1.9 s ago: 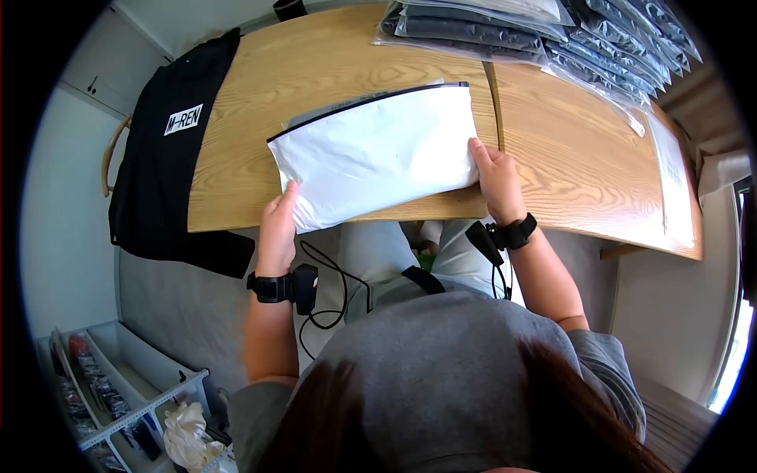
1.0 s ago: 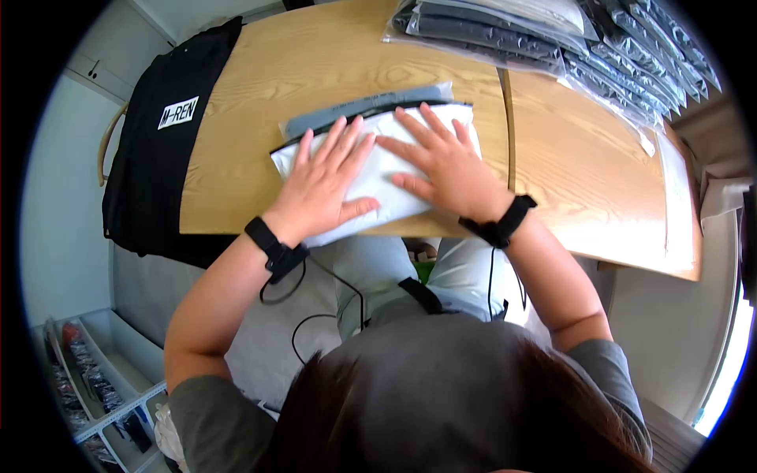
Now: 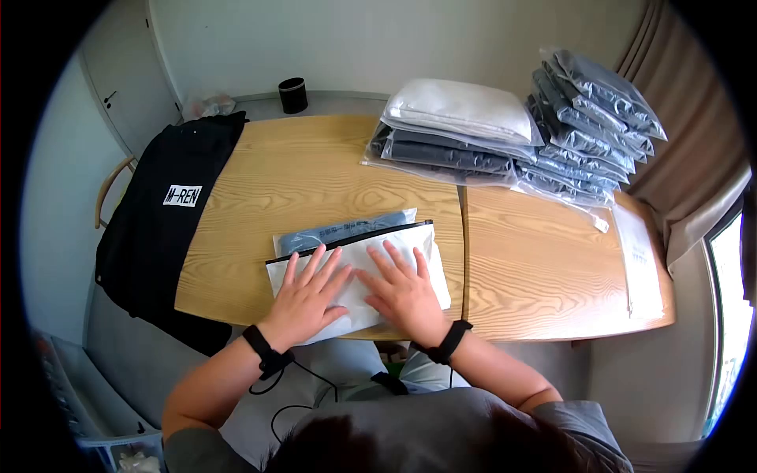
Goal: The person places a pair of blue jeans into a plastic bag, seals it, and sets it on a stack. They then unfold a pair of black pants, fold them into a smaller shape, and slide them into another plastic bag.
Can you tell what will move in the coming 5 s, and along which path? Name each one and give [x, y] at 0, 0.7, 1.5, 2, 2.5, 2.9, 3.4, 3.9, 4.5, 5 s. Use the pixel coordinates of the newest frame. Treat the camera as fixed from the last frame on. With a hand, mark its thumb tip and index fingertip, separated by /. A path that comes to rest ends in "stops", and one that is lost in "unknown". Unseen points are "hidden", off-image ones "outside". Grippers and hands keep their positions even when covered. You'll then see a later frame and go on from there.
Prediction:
white zip bag package: [357, 279] [353, 283] [364, 287] [338, 239] [372, 279] [368, 270] [365, 263] [379, 276] [393, 276] [400, 269]
blue jeans in clear bag: [345, 231] [345, 231] [345, 231] hidden hidden hidden hidden hidden [394, 313] hidden
left hand: [343, 308]/[345, 265] [335, 308]/[339, 270] [277, 308]/[278, 282] [289, 265]/[277, 237] [314, 286]/[299, 274] [357, 309]/[362, 264] [360, 311]/[366, 267] [288, 272]/[277, 258] [314, 291]/[320, 275] [345, 299]/[337, 279]
right hand: [368, 296]/[360, 263] [380, 297]/[365, 266] [426, 302]/[431, 256] [394, 261]/[403, 226] [429, 257]/[442, 249] [386, 298]/[381, 261] [387, 301]/[382, 261] [425, 299]/[453, 253] [461, 269]/[446, 264] [426, 272]/[411, 265]

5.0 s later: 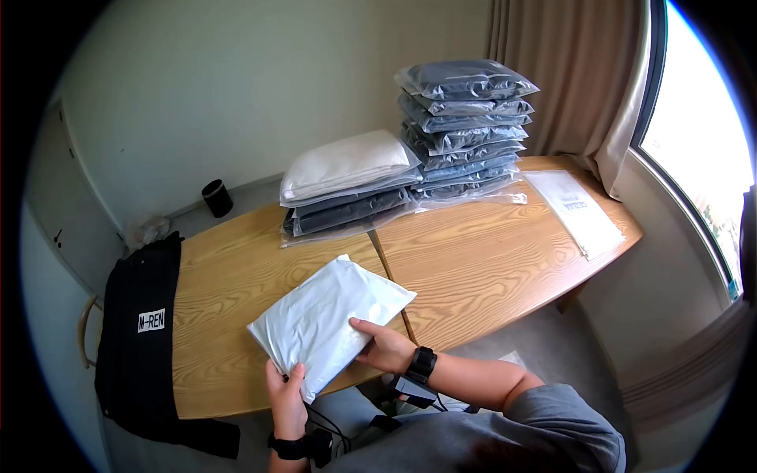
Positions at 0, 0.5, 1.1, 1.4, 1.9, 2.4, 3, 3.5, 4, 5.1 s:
white zip bag package: [325, 322] [317, 228] [351, 142] [348, 145] stops
black pants with M-REN label: [140, 337] [140, 337] [140, 337] [140, 337] [140, 337] [141, 348] [161, 346] [232, 374] [239, 363] outside
left hand: [298, 361]/[288, 348] [284, 360]/[289, 353] [297, 360]/[296, 360] [296, 359]/[296, 360] [277, 359]/[275, 355] [166, 390]/[159, 389] [226, 372]/[224, 376] [189, 376]/[186, 370] [157, 348]/[142, 346] unknown
right hand: [352, 316]/[344, 316] [345, 209]/[336, 207] [359, 141]/[360, 147] [355, 145]/[355, 151] [346, 208]/[341, 212] [347, 326]/[341, 326] [298, 364]/[295, 371] [301, 382]/[293, 382] [307, 382]/[300, 382] [212, 431]/[198, 423]

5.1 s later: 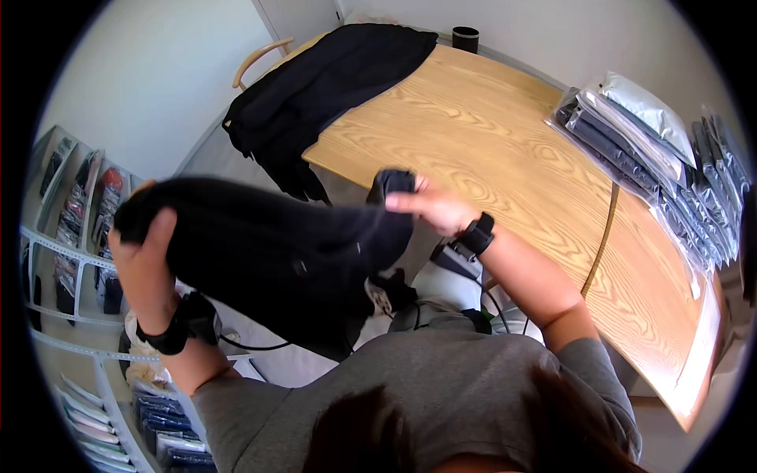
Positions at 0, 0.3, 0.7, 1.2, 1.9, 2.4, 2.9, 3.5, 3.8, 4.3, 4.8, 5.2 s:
black pants with M-REN label: [284, 260] [321, 202] [332, 190] [351, 166] [360, 216] [333, 194] [189, 236] [651, 203] [615, 225] [582, 234] [583, 233] [582, 248]
left hand: [163, 205]/[165, 186] [205, 160]/[214, 157] [291, 156]/[289, 162] [356, 180]/[344, 154] [342, 199]/[334, 145] [296, 153]/[275, 131] unknown
right hand: [390, 196]/[373, 178] [407, 116]/[395, 117] [361, 140]/[354, 145] [359, 163]/[351, 175] [363, 192]/[346, 183] [380, 229]/[378, 188] [377, 255]/[373, 237] [710, 299]/[708, 298] [705, 267]/[708, 260] [682, 307]/[687, 312] [685, 291]/[683, 305] [692, 346]/[692, 351]

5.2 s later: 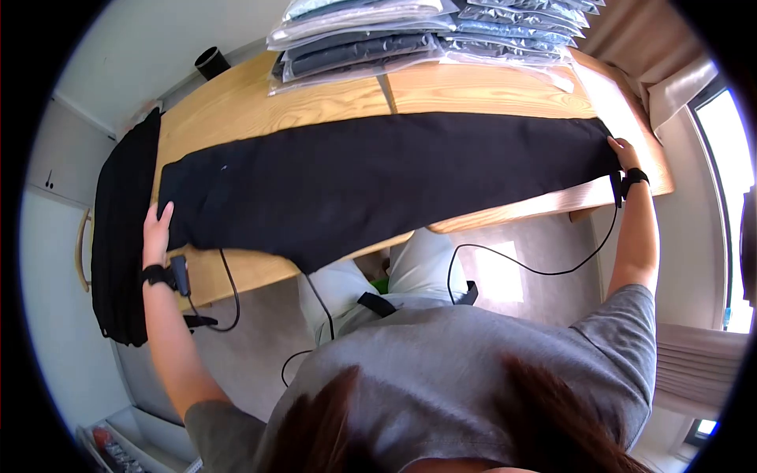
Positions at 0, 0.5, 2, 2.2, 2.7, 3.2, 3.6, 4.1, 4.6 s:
black pants with M-REN label: [378, 177] [341, 190] [332, 185] [335, 197] [348, 199] [343, 197] [339, 200] [336, 190] [328, 192]
left hand: [167, 201]/[159, 196] [122, 318]/[111, 304] [310, 272]/[318, 241] [310, 283]/[317, 252] [269, 282]/[254, 237] [282, 284]/[277, 253] [243, 280]/[246, 264] [236, 241]/[227, 248] [210, 274]/[205, 259]
right hand: [606, 134]/[610, 137] [356, 260]/[331, 235] [371, 250]/[358, 232] [409, 241]/[394, 222] [447, 228]/[431, 207] [446, 210]/[432, 197] [443, 219]/[436, 209] [434, 193]/[439, 186] [436, 190]/[440, 184]

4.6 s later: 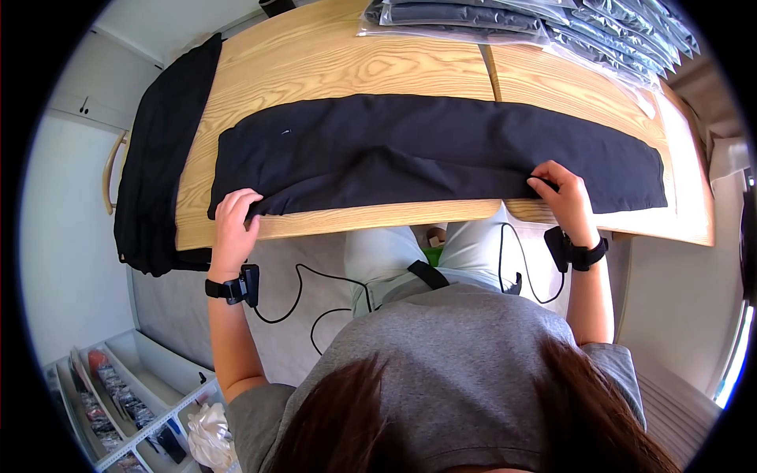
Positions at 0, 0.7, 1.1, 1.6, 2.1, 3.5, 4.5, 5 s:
black pants with M-REN label: [432, 150] [456, 155] [509, 160] [515, 157] [481, 155] [436, 152] [338, 161] [363, 158]
left hand: [260, 213]/[258, 195] [273, 179]/[267, 172] [429, 208]/[437, 174] [432, 209]/[442, 171] [440, 206]/[447, 166] [400, 140]/[404, 142] [214, 186]/[214, 160] [233, 182]/[226, 186]
right hand: [533, 178]/[537, 173] [533, 188]/[542, 183] [574, 192]/[577, 183] [654, 178]/[662, 186] [665, 171]/[661, 177] [405, 221]/[409, 185] [399, 222]/[414, 193] [443, 206]/[439, 183]

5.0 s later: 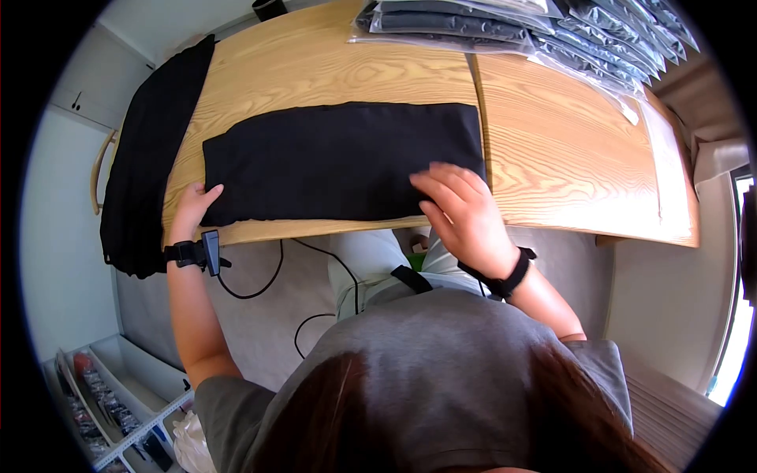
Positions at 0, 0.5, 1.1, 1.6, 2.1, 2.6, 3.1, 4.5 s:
black pants with M-REN label: [349, 163] [336, 174] [324, 180] [376, 153] [357, 153] [388, 162] [391, 152] [363, 131]
left hand: [221, 184]/[213, 187] [203, 200]/[209, 198] [171, 218]/[182, 205] [399, 171]/[377, 135] [411, 251]/[405, 213] [390, 223]/[362, 198] [380, 205]/[355, 200] [373, 181]/[343, 186]
right hand: [427, 207]/[423, 185] [431, 190]/[430, 155] [339, 242]/[327, 201] [416, 138]/[395, 157] [369, 125]/[354, 111] [447, 158]/[452, 141] [592, 150]/[600, 131] [690, 189]/[688, 189]

